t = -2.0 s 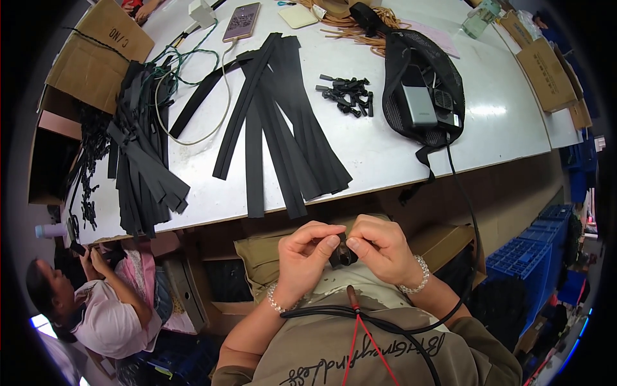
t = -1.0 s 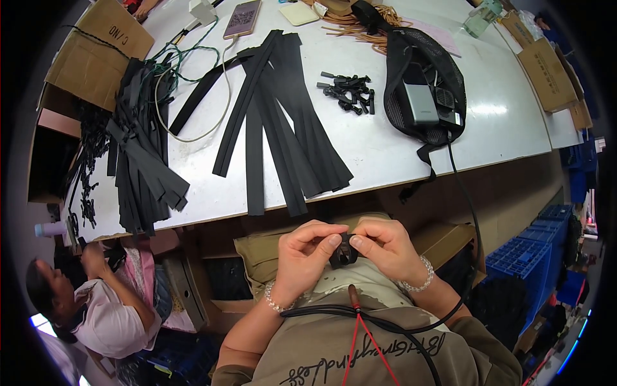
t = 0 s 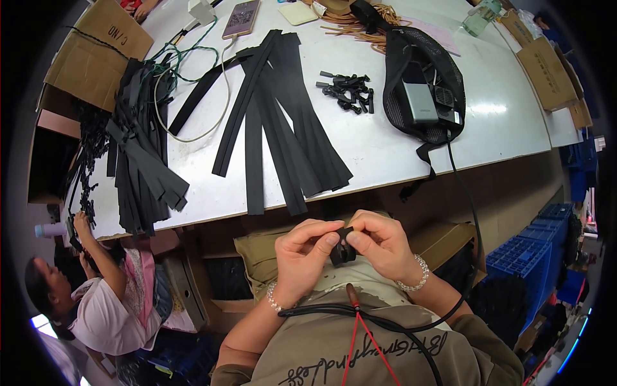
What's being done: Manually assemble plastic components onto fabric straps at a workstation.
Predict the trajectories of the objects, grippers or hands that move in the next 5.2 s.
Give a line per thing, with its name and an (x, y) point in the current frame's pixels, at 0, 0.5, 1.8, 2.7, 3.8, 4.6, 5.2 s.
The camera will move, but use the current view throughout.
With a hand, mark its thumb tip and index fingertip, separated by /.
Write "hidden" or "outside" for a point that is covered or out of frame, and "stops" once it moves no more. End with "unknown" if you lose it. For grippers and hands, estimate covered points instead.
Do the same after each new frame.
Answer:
black zipper tape: (342, 251) (344, 250) (338, 231) (345, 243) (341, 262) (341, 259) (341, 256)
black zipper slider: (343, 234) (344, 238) (349, 249) (344, 233) (334, 233) (338, 237) (338, 237)
left hand: (338, 237)/(341, 225) (339, 240)/(342, 229) (344, 256)/(338, 246) (342, 240)/(342, 224) (327, 230)/(335, 225) (332, 233)/(339, 229) (332, 235)/(339, 231)
right hand: (351, 237)/(353, 241) (355, 241)/(362, 242) (357, 250)/(357, 239) (351, 238)/(353, 235) stops

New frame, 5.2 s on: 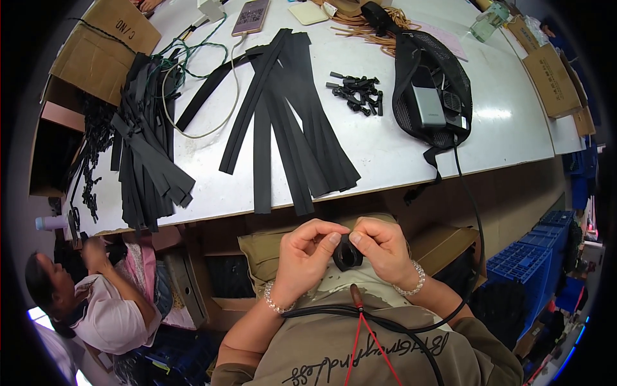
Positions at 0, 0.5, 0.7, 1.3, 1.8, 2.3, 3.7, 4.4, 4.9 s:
black zipper tape: (347, 257) (339, 254) (340, 255) (341, 254) (345, 253) (342, 232) (358, 236) (347, 229) (350, 236)
black zipper slider: (344, 237) (339, 234) (341, 236) (340, 239) (345, 240) (352, 245) (353, 249) (354, 249) (351, 233)
left hand: (339, 236)/(345, 232) (333, 230)/(339, 225) (334, 231)/(341, 229) (334, 237)/(340, 232) (338, 237)/(343, 232) (349, 253)/(342, 234) (344, 249)/(346, 244) (341, 252)/(343, 247) (348, 242)/(350, 225)
right hand: (354, 237)/(361, 246) (347, 245)/(352, 251) (348, 247)/(350, 253) (352, 245)/(352, 252) (354, 238)/(356, 246) (359, 243)/(359, 238) (358, 252)/(357, 240) (359, 256)/(375, 237) (361, 239)/(359, 233)

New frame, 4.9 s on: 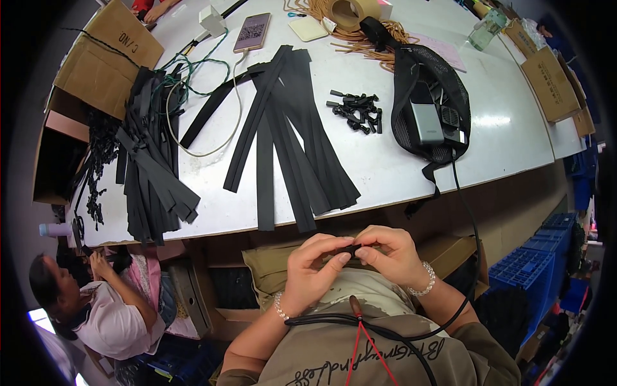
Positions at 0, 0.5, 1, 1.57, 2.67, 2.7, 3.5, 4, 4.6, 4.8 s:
black zipper tape: (351, 252) (353, 262) (356, 254) (354, 246) (359, 236) (358, 236) (362, 249) (345, 248) (350, 261) (349, 258)
black zipper slider: (352, 249) (353, 250) (353, 232) (354, 219) (360, 233) (359, 233) hidden hidden hidden hidden
left hand: (348, 258)/(350, 242) (349, 259)/(351, 243) (351, 241)/(352, 228) (347, 224)/(347, 221) (350, 234)/(349, 229) (351, 236)/(349, 231) (359, 243)/(363, 228) (339, 224)/(338, 222) (339, 223)/(336, 236) (332, 216)/(332, 234)
right hand: (361, 254)/(359, 249) (360, 251)/(363, 255) (363, 234)/(362, 240) (362, 221)/(360, 222) (367, 231)/(366, 229) (368, 233)/(366, 230) (372, 236)/(364, 228) (350, 229)/(344, 232) (337, 244)/(329, 247) (338, 246)/(329, 251)

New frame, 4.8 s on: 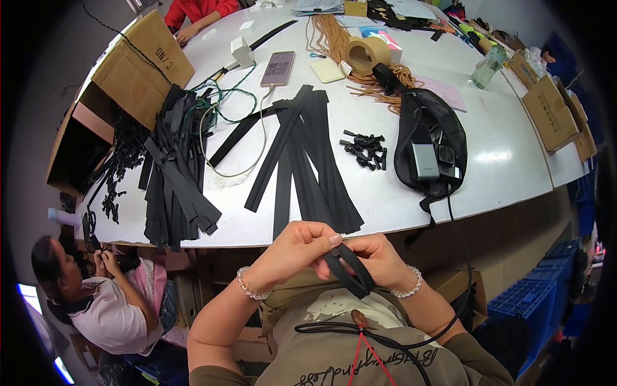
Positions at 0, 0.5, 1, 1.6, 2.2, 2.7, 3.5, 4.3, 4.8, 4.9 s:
black zipper tape: (351, 272) (345, 275) (344, 293) (330, 284) (338, 265) (333, 269) (145, 172) hidden hidden hidden
left hand: (338, 237)/(338, 251) (336, 238)/(335, 253) (341, 260)/(338, 271) (313, 228)/(311, 244) (328, 239)/(337, 236) (317, 226)/(334, 241) (125, 149)/(137, 154) outside (212, 334)/(240, 315) (220, 274)/(245, 268)
right hand: (342, 261)/(334, 265) (337, 263)/(329, 264) (344, 282)/(340, 282) (347, 294)/(343, 294) (344, 274)/(342, 280) (334, 266)/(331, 268) (337, 255)/(332, 245) (262, 200)/(255, 166) (269, 188)/(267, 188) (268, 189)/(268, 190)

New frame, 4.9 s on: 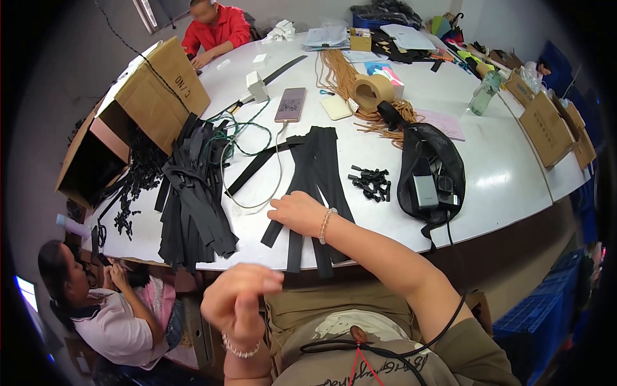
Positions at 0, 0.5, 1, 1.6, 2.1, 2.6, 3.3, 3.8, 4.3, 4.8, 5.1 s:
black zipper tape: (293, 188) (289, 198) (295, 229) (358, 259) (366, 259) (358, 292) (364, 286) (359, 294) (377, 264) (390, 256) (389, 258)
left hand: (252, 287)/(272, 283) (314, 165)/(300, 158) (312, 186)/(309, 178) (349, 285)/(351, 277) (312, 300)/(313, 292) (345, 289)/(354, 277) (364, 260)/(363, 257) (363, 255)/(362, 273) (372, 237)/(368, 241) (354, 182)/(355, 173) (360, 180)/(363, 170)
right hand: (283, 218)/(282, 219) (287, 240)/(280, 237) (358, 227)/(350, 219) (373, 243)/(371, 240) (394, 243)/(396, 242) (352, 307)/(345, 293) (382, 249)/(374, 253) (365, 265)/(371, 272) (371, 251)/(371, 248) (391, 237)/(390, 238) (391, 239)/(390, 240)

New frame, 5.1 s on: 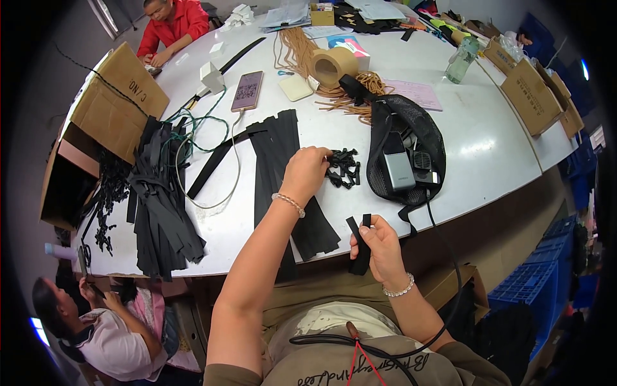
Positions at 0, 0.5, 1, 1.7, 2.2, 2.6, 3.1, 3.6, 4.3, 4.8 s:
black zipper tape: (362, 251) (365, 248) (359, 262) (355, 266) (350, 272) (348, 276) (347, 277) (344, 275) (333, 266) (331, 279)
black zipper slider: hidden (336, 214) (336, 240) (338, 247) (336, 249) (337, 250) (336, 251) (332, 251) (327, 249) (333, 258)
left hand: (326, 164)/(328, 153) (332, 213)/(341, 205) (332, 244)/(333, 235) (331, 248)/(332, 239) (331, 250)/(334, 238) (331, 253)/(335, 242) (332, 254)/(335, 245) (331, 256)/(334, 242) (319, 250)/(325, 244) (326, 252)/(334, 250)
right hand: (364, 228)/(363, 228) (364, 230)/(365, 221) (355, 245)/(356, 237) (349, 250)/(345, 252) (344, 258)/(341, 262) (344, 258)/(341, 262) (343, 259)/(340, 263) (340, 259)/(338, 263) (340, 256)/(343, 258) (340, 266)/(347, 273)

